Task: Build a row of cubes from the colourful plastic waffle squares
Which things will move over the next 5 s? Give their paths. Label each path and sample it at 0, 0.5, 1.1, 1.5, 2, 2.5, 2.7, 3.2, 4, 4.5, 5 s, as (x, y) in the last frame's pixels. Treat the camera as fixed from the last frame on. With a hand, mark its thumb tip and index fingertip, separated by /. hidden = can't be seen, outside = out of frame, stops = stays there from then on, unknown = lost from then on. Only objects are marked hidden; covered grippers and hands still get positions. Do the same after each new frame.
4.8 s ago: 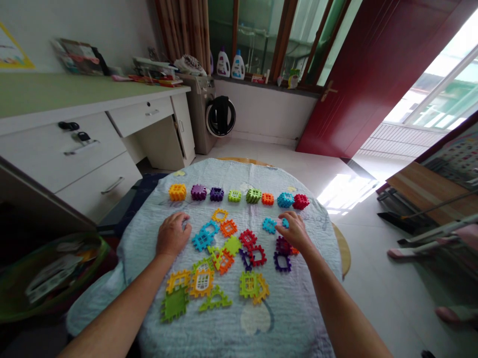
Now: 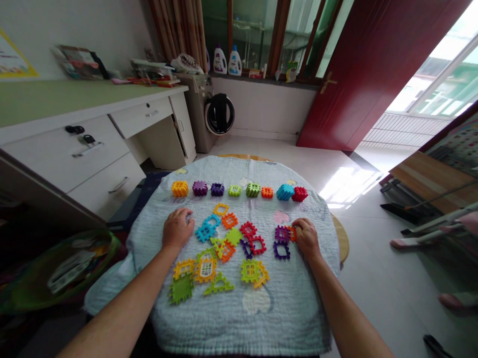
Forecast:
purple window waffle square: (282, 235) (282, 235) (282, 235) (282, 235) (284, 234) (264, 222) stops
solid green waffle square: (181, 289) (181, 289) (181, 289) (181, 289) (181, 289) (181, 289) (181, 289) (181, 289) (193, 260) (186, 247) (188, 246)
left hand: (190, 219)/(192, 214) (190, 219)/(192, 214) (190, 219)/(193, 214) (190, 219)/(193, 214) (190, 219)/(192, 214) (190, 219)/(193, 214) (190, 219)/(193, 214) (194, 221)/(195, 214) (191, 256)/(194, 249) (178, 255)/(186, 249) (186, 255)/(193, 236)
right hand: (298, 228)/(292, 227) (297, 226)/(292, 227) (293, 224)/(291, 227) (290, 228)/(288, 225) (285, 233)/(286, 232) (270, 228)/(263, 223) (276, 232)/(268, 222) (285, 232)/(286, 227) stops

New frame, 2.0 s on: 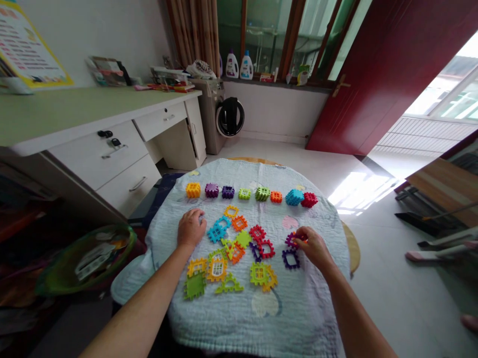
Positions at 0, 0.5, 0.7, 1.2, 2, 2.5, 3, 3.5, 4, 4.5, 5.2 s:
purple window waffle square: (293, 240) (273, 226) stops
solid green waffle square: (196, 285) (196, 285) (196, 285) (196, 285) (206, 259) (200, 246) (202, 245) (219, 230) (257, 195) (266, 191) (264, 190)
left hand: (203, 219)/(205, 215) (203, 219)/(205, 214) (203, 219)/(205, 215) (206, 221)/(207, 215) (204, 255)/(206, 248) (192, 253)/(200, 248) (200, 254)/(206, 236) (214, 240)/(221, 218) (253, 204)/(262, 186) (260, 197)/(271, 181) (263, 198)/(267, 181)
right hand: (295, 238)/(295, 237) (279, 233)/(272, 227) (285, 237)/(277, 226) (294, 237)/(295, 232) stops

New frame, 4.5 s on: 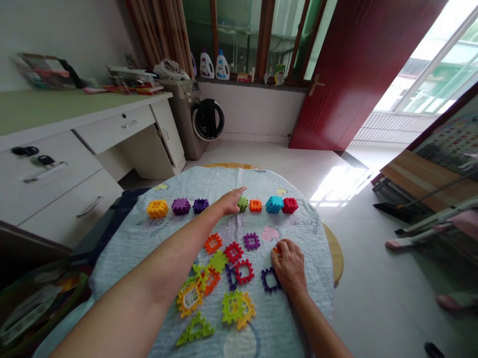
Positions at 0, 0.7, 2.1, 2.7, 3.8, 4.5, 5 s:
orange window waffle square: (277, 251) (277, 251) (281, 260) (286, 259) (266, 252) stops
yellow waffle square frame: hidden hidden (161, 285) (158, 288) (150, 280) (164, 287) (164, 287)
left hand: (236, 209)/(247, 189) (240, 210)/(244, 190) (161, 283)/(164, 272) (151, 284)/(162, 273) (152, 280)/(158, 260) (166, 256)/(170, 246) (167, 256)/(170, 251)
right hand: (275, 251)/(275, 247) (275, 251)/(275, 248) (286, 256)/(281, 254) (284, 261)/(283, 253) (283, 253)/(283, 247) (284, 253)/(283, 247) (247, 281)/(239, 267)

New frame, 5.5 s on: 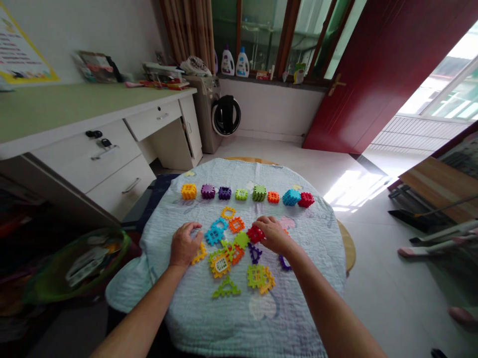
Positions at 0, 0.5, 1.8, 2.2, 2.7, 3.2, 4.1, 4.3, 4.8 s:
red waffle square frame: (256, 234) (253, 234) hidden (308, 197) stops
red window waffle square: (253, 236) (252, 237) hidden (307, 199) (307, 199) hidden hidden hidden hidden

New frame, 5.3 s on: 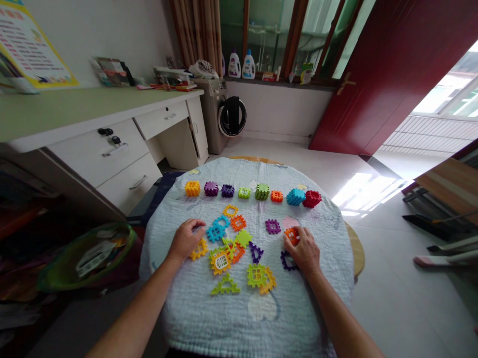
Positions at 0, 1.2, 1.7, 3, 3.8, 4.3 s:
orange window waffle square: (292, 236) (293, 235) (264, 222) (248, 218) (276, 192) (277, 194)
orange window waffle square: (238, 223) (250, 219) (251, 218) (247, 220) (276, 194) (277, 196)
left hand: (203, 228)/(204, 225) (246, 217)/(252, 210) (208, 216)/(211, 210) (198, 218)/(200, 216) stops
right hand: (286, 235)/(292, 230) (286, 235)/(291, 230) (262, 227)/(259, 214) (247, 227)/(247, 217) (279, 197)/(275, 192) (280, 193)/(280, 182)

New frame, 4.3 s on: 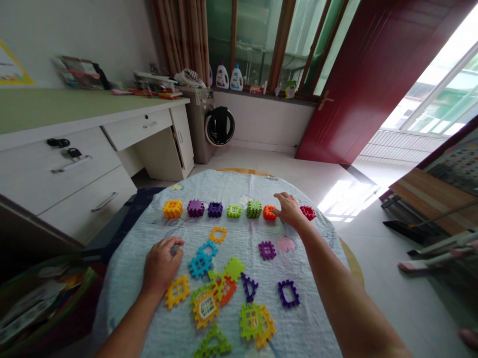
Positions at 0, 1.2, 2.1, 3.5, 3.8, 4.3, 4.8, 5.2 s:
purple window waffle square: (267, 251) (267, 251) (267, 251) (206, 207) (195, 202) stops
right hand: (274, 211)/(273, 198) (294, 255)/(290, 254) (292, 256)/(288, 251) (204, 215)/(206, 204) (195, 209)/(197, 200) (214, 215)/(214, 201) (300, 300)/(288, 272) (278, 312)/(268, 281)

